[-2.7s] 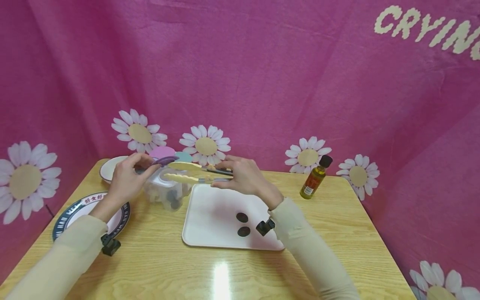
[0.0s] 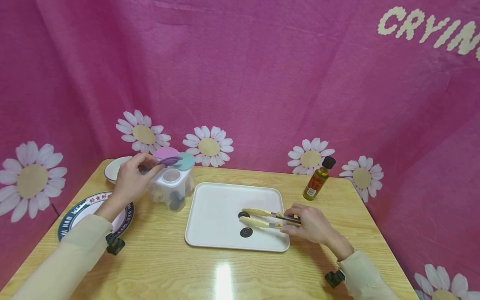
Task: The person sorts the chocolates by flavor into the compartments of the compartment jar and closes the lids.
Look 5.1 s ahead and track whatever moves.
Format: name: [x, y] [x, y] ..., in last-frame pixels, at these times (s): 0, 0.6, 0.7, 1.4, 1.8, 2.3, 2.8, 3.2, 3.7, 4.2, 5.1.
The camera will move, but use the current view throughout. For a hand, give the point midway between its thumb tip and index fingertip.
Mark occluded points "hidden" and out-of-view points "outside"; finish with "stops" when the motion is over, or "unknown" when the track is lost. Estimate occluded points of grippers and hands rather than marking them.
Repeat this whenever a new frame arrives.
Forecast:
yellow-tipped metal tongs: [275, 220] [257, 203] [253, 199] [219, 179] [209, 175] [207, 175] [223, 178] [254, 191] [274, 220] [277, 234] [275, 232]
dark round chocolate: [244, 216] [224, 198] [218, 195] [185, 175] [175, 172] hidden hidden hidden hidden hidden hidden
right hand: [284, 221] [268, 204] [263, 201] [235, 182] [224, 177] [221, 176] [239, 181] [264, 193] [285, 220] [288, 234] [286, 233]

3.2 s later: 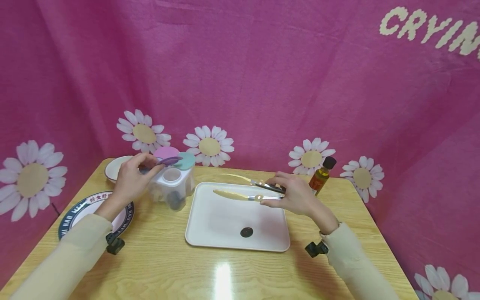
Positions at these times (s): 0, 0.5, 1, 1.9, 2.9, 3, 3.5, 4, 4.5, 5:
yellow-tipped metal tongs: [254, 191] [274, 220] [278, 234] [276, 232] [230, 186] [224, 182] [210, 175] [207, 176] [230, 185] [266, 195]
dark round chocolate: [247, 232] [247, 232] [247, 232] [244, 227] [196, 181] [191, 177] [178, 171] hidden hidden hidden
right hand: [265, 193] [286, 220] [288, 234] [286, 233] [244, 190] [239, 186] [223, 178] [221, 178] [243, 187] [275, 198]

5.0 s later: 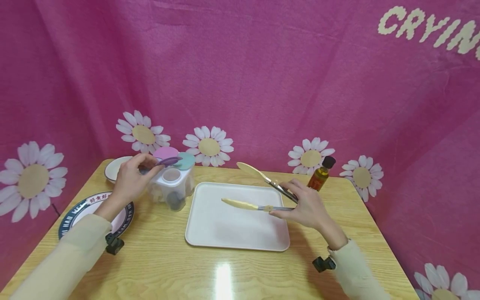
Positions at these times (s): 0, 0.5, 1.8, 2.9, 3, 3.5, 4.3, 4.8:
yellow-tipped metal tongs: [266, 195] [304, 215] [326, 229] stops
right hand: [275, 198] [311, 216] [333, 231] [312, 212] [300, 208] [243, 192] [186, 168] [182, 169]

